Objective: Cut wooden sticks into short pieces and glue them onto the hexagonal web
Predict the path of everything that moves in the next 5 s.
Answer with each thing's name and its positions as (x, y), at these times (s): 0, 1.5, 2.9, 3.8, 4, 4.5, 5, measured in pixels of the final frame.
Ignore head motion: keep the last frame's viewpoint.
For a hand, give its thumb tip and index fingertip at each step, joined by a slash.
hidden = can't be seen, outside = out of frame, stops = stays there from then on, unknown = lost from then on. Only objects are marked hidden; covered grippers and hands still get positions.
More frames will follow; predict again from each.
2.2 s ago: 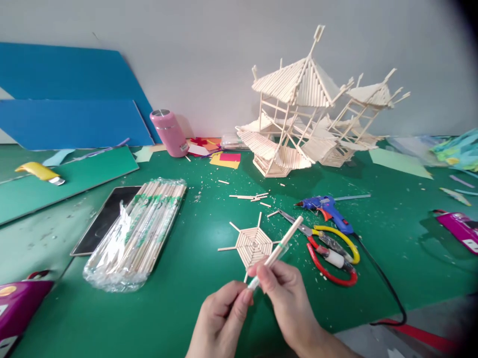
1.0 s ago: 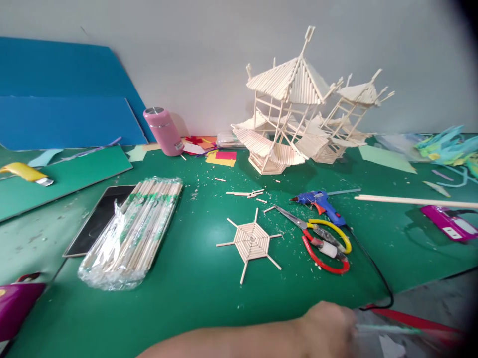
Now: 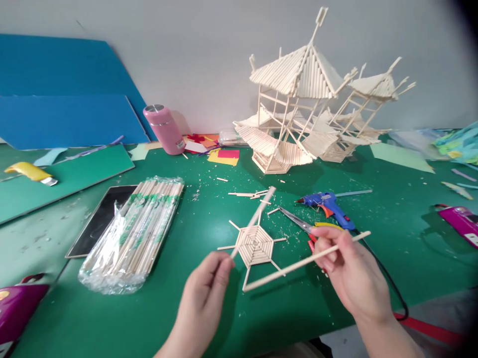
wooden chopstick: (252, 223) (250, 202) stops
wooden chopstick: (307, 261) (276, 261) (295, 267) (286, 257) stops
left hand: (233, 263)/(235, 274) (229, 286)/(236, 282) (238, 254)/(249, 246) (241, 263)/(249, 249) stops
right hand: (338, 234)/(314, 233) (323, 253)/(329, 232) (275, 264)/(268, 263) (273, 260)/(268, 259) (273, 261)/(267, 263) (271, 261)/(264, 260) (271, 261)/(263, 259)

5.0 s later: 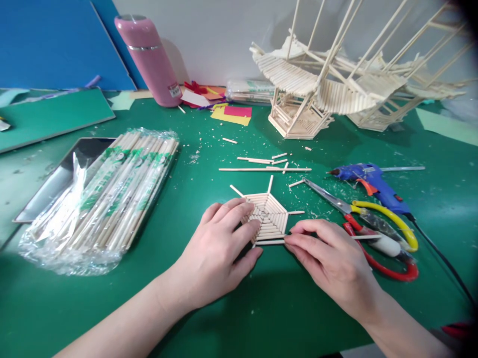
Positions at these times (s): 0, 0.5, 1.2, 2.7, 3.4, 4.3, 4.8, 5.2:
left hand: (258, 245)/(262, 228) (258, 244)/(263, 230) (258, 242)/(265, 231) (250, 238)/(259, 227) stops

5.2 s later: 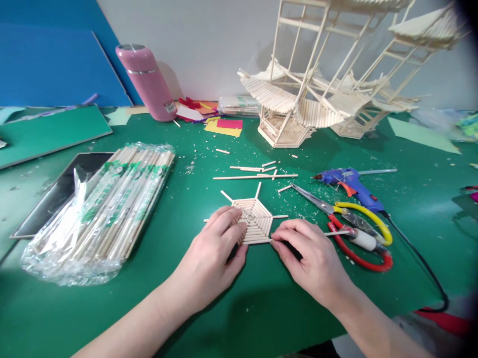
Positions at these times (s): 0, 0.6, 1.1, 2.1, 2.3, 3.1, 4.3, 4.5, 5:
wooden chopstick: (299, 238) (298, 237) (298, 237) (298, 237) (298, 237) (298, 237) (300, 238) (307, 241) (322, 256)
left hand: (243, 242)/(251, 229) (243, 242)/(251, 231) (243, 242)/(252, 231) (243, 241)/(252, 230) (244, 242)/(252, 229) (244, 242)/(251, 231) (245, 241)/(252, 228) (254, 248)/(258, 226) (281, 265)/(279, 270)
right hand: (279, 242)/(273, 241) (279, 242)/(272, 241) (280, 242)/(272, 241) (279, 242)/(273, 242) (279, 241)/(273, 241) (278, 241)/(273, 241) (279, 240)/(275, 243) (287, 242)/(281, 244) (297, 258)/(288, 257)

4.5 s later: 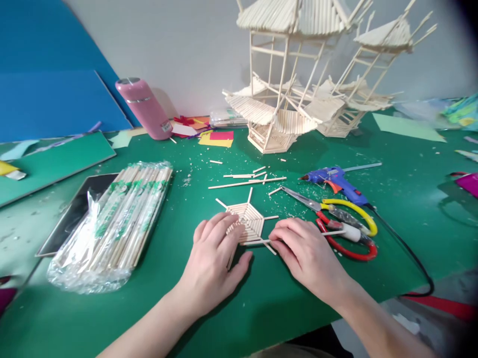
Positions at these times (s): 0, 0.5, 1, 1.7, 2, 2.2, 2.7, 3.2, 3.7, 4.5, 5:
wooden chopstick: (293, 238) (304, 250) (282, 184) (249, 176) (253, 173) (259, 175) (281, 186) (293, 198) (287, 205) (293, 213) (294, 212)
red and yellow scissors: (324, 212) (324, 212) (324, 212) (329, 216) (308, 233) (292, 247) (283, 250) (286, 257) (285, 257) (294, 265) (299, 267)
left hand: (246, 248)/(249, 228) (268, 260)/(268, 266) (244, 220)/(250, 222) (225, 218)/(233, 223) (225, 219)/(234, 227) (230, 223)/(239, 229) (238, 233)/(247, 239) (240, 242)/(250, 254) (235, 241)/(244, 257) (241, 248)/(247, 264) (252, 247)/(259, 264)
right hand: (275, 240)/(270, 243) (281, 253)/(274, 253) (354, 231)/(350, 215) (345, 241)/(336, 214) unknown

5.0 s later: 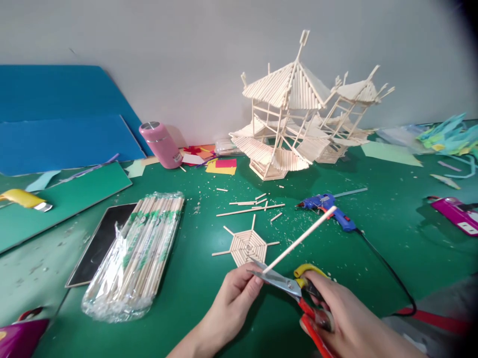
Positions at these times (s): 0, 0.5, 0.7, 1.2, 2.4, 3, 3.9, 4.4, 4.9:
wooden chopstick: (294, 246) (304, 257) (302, 255) (292, 241) (283, 233) (289, 246) (285, 248) (266, 235) (297, 248)
red and yellow scissors: (301, 292) (302, 302) (303, 301) (296, 290) (296, 288) (299, 296) (301, 292) (315, 263) (325, 246)
left hand: (263, 278)/(268, 292) (259, 292)/(268, 312) (261, 292)/(269, 312) (256, 279)/(261, 293) (260, 275)/(266, 288) (261, 291)/(268, 309) (256, 298)/(262, 320) (243, 283)/(253, 301) (263, 272)/(267, 288)
right hand: (310, 317)/(304, 298) (312, 330)/(301, 297) (313, 328)/(303, 299) (302, 318)/(300, 298) (296, 310)/(303, 297) (303, 319)/(303, 296) (314, 317)/(298, 280) (321, 285)/(314, 251) (347, 265)/(343, 248)

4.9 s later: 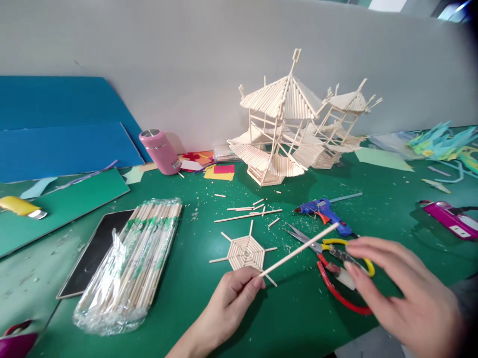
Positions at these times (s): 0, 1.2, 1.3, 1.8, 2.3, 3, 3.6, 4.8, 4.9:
short wooden stick piece: hidden (243, 263) (244, 264) (242, 258) (224, 243) (237, 249) (243, 252) stops
blue hot glue gun: (321, 209) (321, 209) (321, 209) (321, 209) (321, 209) (318, 237) (314, 271) (295, 280) (295, 280)
left hand: (261, 279)/(265, 295) (245, 266)/(255, 271) (245, 266)/(255, 269) (242, 266)/(249, 260) (225, 248)/(230, 249) (239, 253)/(242, 259) (242, 256)/(248, 256) stops
right hand: (344, 269)/(339, 252) (276, 254)/(264, 249) (278, 249)/(267, 244) (306, 227)/(303, 215) (340, 231)/(343, 214) unknown

